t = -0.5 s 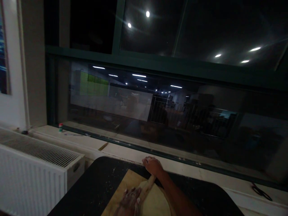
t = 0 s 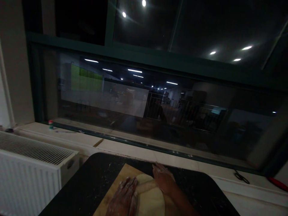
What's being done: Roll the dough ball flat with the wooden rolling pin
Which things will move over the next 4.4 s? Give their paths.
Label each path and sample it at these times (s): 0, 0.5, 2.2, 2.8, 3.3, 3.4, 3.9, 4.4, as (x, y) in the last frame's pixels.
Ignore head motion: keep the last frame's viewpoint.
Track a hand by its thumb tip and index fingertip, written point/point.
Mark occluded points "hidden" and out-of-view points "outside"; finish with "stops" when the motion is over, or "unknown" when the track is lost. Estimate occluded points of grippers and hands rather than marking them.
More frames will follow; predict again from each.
wooden rolling pin: (146, 187) (151, 203) (137, 184) (145, 188) (144, 179) (144, 182) (143, 215) outside
flat round dough: (148, 196) (148, 196) (136, 188) (138, 187) (138, 187) (139, 188) (151, 199) (151, 199)
wooden cutting board: (135, 198) (135, 198) (131, 192) (131, 191) (137, 191) (137, 191) (144, 201) (144, 201)

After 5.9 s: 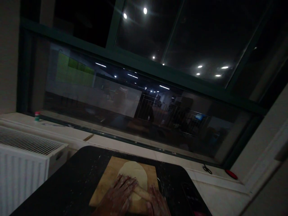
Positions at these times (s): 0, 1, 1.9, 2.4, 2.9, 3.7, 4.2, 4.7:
wooden rolling pin: (141, 193) (142, 177) (141, 182) (138, 167) (141, 175) (142, 179) (142, 166) (142, 177)
left hand: (128, 198)/(138, 185) (135, 171)/(138, 162) (135, 182)/(140, 170) (131, 160)/(133, 159) (132, 170)/(135, 160) (136, 166)/(138, 162) unknown
right hand: (148, 201)/(147, 189) (150, 168)/(148, 163) (153, 178)/(149, 172) (141, 155)/(143, 153) (151, 171)/(149, 166) (153, 169)/(152, 168) (151, 151)/(152, 155) unknown

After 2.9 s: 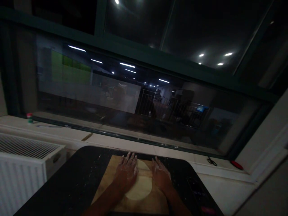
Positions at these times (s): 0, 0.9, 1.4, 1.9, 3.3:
wooden rolling pin: (144, 173) (146, 176) (144, 163) (145, 175) (134, 192)
right hand: (155, 168)/(152, 162) (157, 166)/(156, 164) (154, 147)/(155, 151) unknown

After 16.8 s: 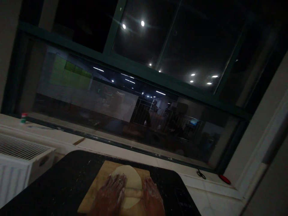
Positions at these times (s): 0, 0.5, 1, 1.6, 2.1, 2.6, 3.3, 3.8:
wooden rolling pin: (132, 193) (133, 193) (133, 187) (134, 194) (130, 183) (132, 191) (127, 176) (130, 186)
left hand: (121, 191)/(128, 180) (123, 195)/(130, 184) (124, 189)/(127, 177) (123, 198)/(132, 188) (124, 190)/(125, 179) (126, 199)/(132, 183) (117, 179)/(120, 173) (122, 192)/(127, 178)
right hand: (145, 192)/(142, 182) (144, 185)/(141, 175) (140, 171)/(137, 165) (148, 191)/(143, 180) (128, 165)/(125, 161) (143, 184)/(139, 175) (127, 161)/(128, 157) (143, 182)/(139, 173)

